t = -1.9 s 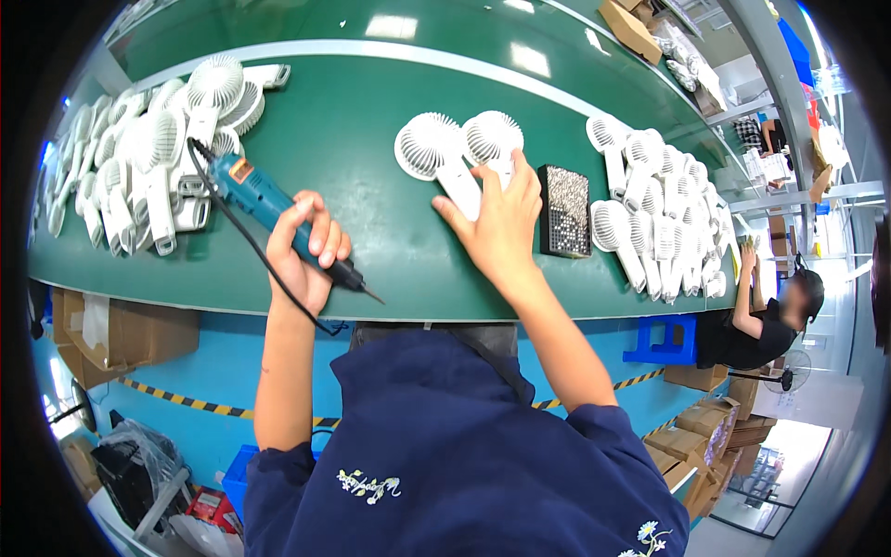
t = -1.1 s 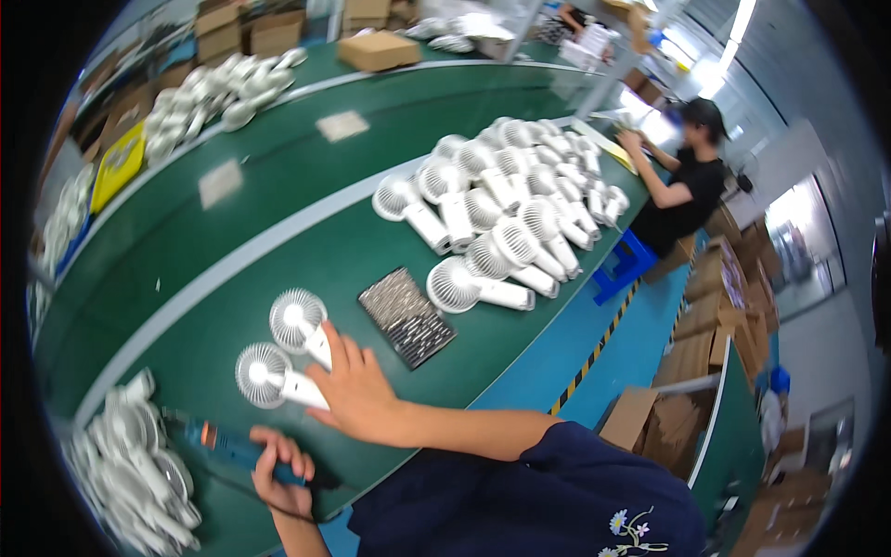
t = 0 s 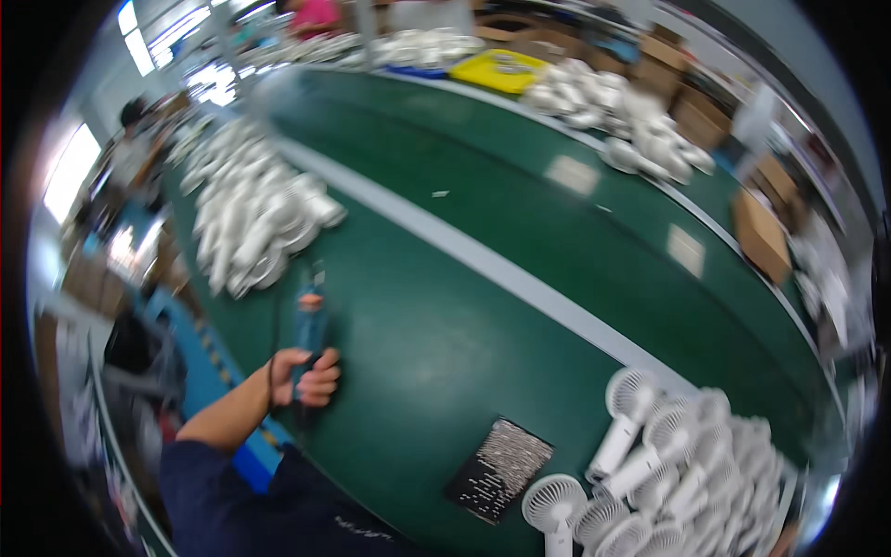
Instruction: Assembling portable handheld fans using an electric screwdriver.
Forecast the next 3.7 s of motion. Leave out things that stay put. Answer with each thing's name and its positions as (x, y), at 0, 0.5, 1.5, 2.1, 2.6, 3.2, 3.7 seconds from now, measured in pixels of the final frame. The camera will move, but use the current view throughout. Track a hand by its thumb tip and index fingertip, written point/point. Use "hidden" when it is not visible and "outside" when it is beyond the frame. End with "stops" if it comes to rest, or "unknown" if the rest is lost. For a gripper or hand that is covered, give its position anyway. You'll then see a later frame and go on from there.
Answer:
teal electric screwdriver: (309, 341) (308, 361) (398, 412) outside (576, 545) (545, 548) (534, 543)
white handheld fan: (217, 255) (217, 255) (229, 243) (321, 338) (358, 382) (389, 399) (386, 400)
white handheld fan: (269, 226) (269, 226) (263, 236) (374, 367) (418, 409) (445, 399) (446, 402)
left hand: (303, 352)/(314, 367) (313, 379)/(344, 377) (263, 276)/(244, 256) (341, 395)/(332, 363) (334, 448)/(373, 427) (406, 469)/(438, 442) (409, 467)/(440, 439)
right hand: (737, 351)/(748, 344) (752, 505)/(771, 489) (371, 446)/(395, 399) outside outside/(589, 503) outside/(574, 512) outside/(564, 511)

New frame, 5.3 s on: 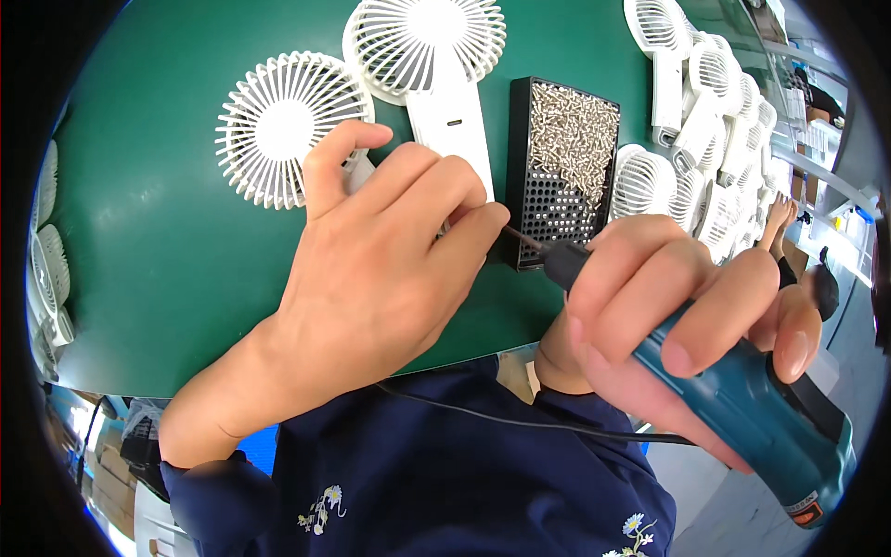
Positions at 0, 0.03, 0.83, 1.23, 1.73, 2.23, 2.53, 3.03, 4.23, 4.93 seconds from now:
teal electric screwdriver: (710, 379) (710, 378) (706, 367) (734, 329) (733, 319) (730, 390) (700, 387) (696, 392) (727, 340) (679, 397)
white handheld fan: (327, 160) (328, 160) (327, 159) (328, 162) (327, 163) (344, 151) (340, 145) (343, 143) (350, 153) (344, 141)
white handheld fan: (441, 86) (443, 86) (445, 81) (447, 87) (447, 87) (465, 85) stops
left hand: (447, 253)/(484, 217) (449, 252)/(486, 217) (450, 248)/(487, 215) (434, 244)/(467, 225) (431, 247)/(467, 207) (436, 241)/(480, 187) (441, 239)/(477, 190) (444, 236)/(480, 190) (409, 188)/(469, 173) (426, 185)/(468, 177)
right hand: (733, 487)/(812, 363) (731, 490)/(811, 360) (731, 476)/(784, 327) (758, 426)/(802, 282) (751, 411)/(780, 262) (759, 490)/(820, 363) (731, 500)/(797, 353) (722, 499)/(792, 367) (747, 424)/(785, 293) (717, 484)/(772, 372)

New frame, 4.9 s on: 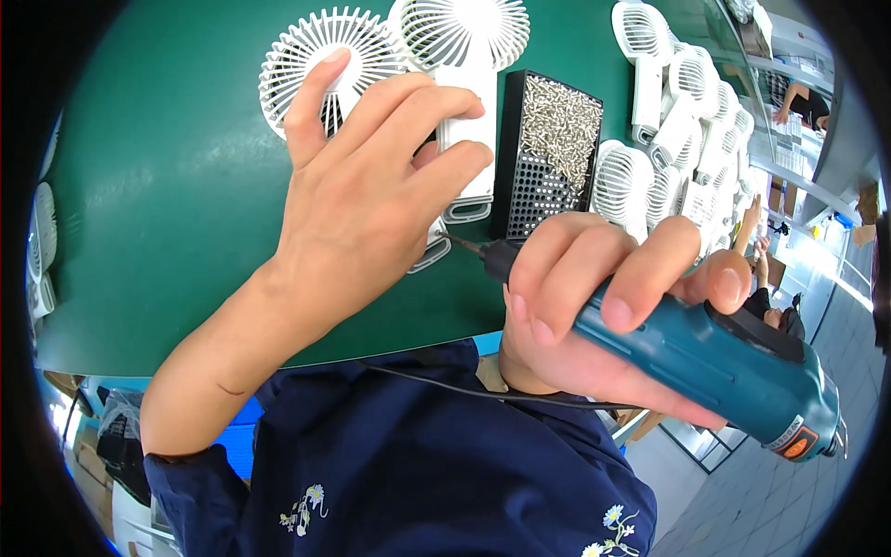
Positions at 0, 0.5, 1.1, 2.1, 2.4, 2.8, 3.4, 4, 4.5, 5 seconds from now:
teal electric screwdriver: (675, 341) (664, 382) (720, 310) (720, 318) (668, 408) (599, 436) (612, 453) (498, 269) (483, 400) (510, 394)
white handheld fan: (351, 111) (351, 108) (367, 114) (359, 120) (366, 123) (366, 129) (365, 116) (307, 211) (251, 278) (237, 289)
white handheld fan: (464, 72) (464, 69) (480, 75) (473, 76) (481, 73) (481, 83) (480, 71) (488, 64) stops
left hand: (424, 158)/(465, 152) (424, 156)/(465, 151) (401, 216)/(478, 156) (395, 189)/(468, 150) (399, 174)/(481, 148) (424, 185)/(478, 138) (429, 176)/(481, 143) (359, 271)/(395, 246) (335, 348)/(358, 306) (305, 336)/(327, 315)
right hand: (721, 438)/(762, 290) (692, 478)/(741, 331) (744, 389)/(771, 263) (740, 412)/(776, 274) (720, 482)/(770, 381) (643, 528)/(707, 431) (642, 540)/(699, 454) (425, 317)/(447, 270) (405, 364)/(423, 335) (430, 370)/(446, 351)

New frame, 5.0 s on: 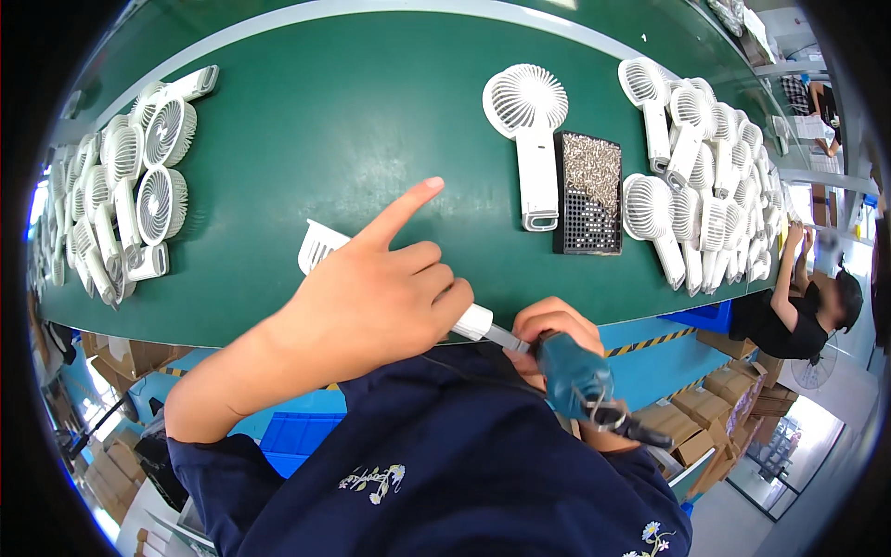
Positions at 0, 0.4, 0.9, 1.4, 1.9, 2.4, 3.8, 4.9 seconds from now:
teal electric screwdriver: (571, 373) (551, 402) (518, 386) (535, 299) (533, 255) (422, 237) (289, 238) hidden
white handheld fan: (369, 272) (393, 282) (384, 275) (385, 260) (397, 224) (366, 144) (491, 124) (769, 250)
white handheld fan: (532, 131) (532, 131) (532, 131) (532, 131) (532, 131) (532, 131) (538, 80) (769, 265)
left hand: (411, 319)/(433, 298) (389, 274)/(413, 205) (374, 265)/(378, 215) (354, 259)/(379, 203) (374, 238)/(413, 151) (354, 221)/(342, 172) (254, 185)/(272, 179) (213, 208)/(240, 204)
right hand: (506, 359)/(519, 335) (506, 355)/(514, 339) (485, 359)/(499, 330) (469, 332)/(488, 318) (466, 296)/(472, 274) (426, 288)/(451, 220) (485, 196)/(522, 169) (763, 252)/(758, 272)

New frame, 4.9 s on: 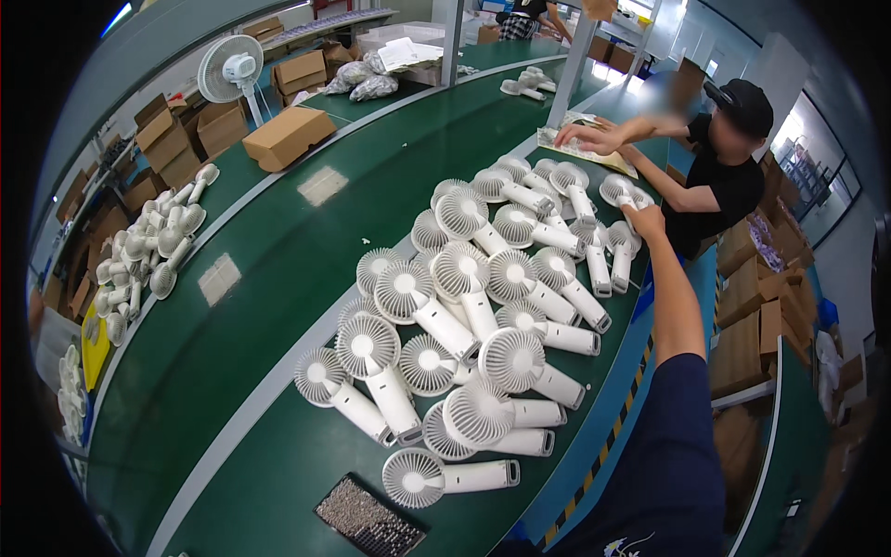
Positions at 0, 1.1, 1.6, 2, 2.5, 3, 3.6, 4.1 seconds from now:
teal electric screwdriver: hidden outside outside outside outside (444, 543) (429, 549) outside
white handheld fan: outside outside outside outside (282, 556) (308, 555) (309, 534) hidden
right hand: (621, 205)/(640, 217) outside outside outside/(304, 556) outside outside/(391, 514) outside/(381, 523) outside/(356, 535)

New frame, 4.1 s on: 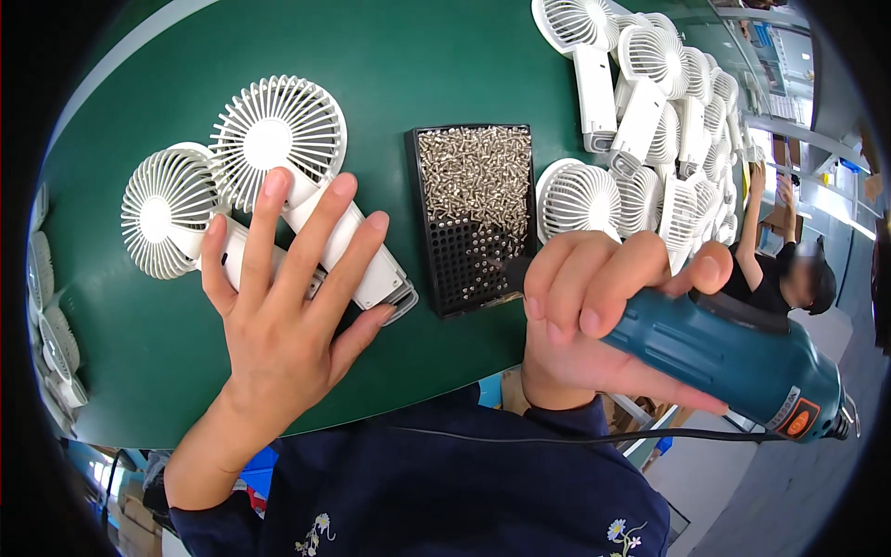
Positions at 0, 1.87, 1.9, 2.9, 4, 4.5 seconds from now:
teal electric screwdriver: (682, 338) (643, 360) (643, 365) (631, 421) (681, 347) (686, 324)
right hand: (723, 422)/(724, 265) (750, 389)/(707, 273) (751, 392)/(708, 279) (696, 509)/(704, 378) (733, 429)/(751, 279) (728, 421)/(749, 250)

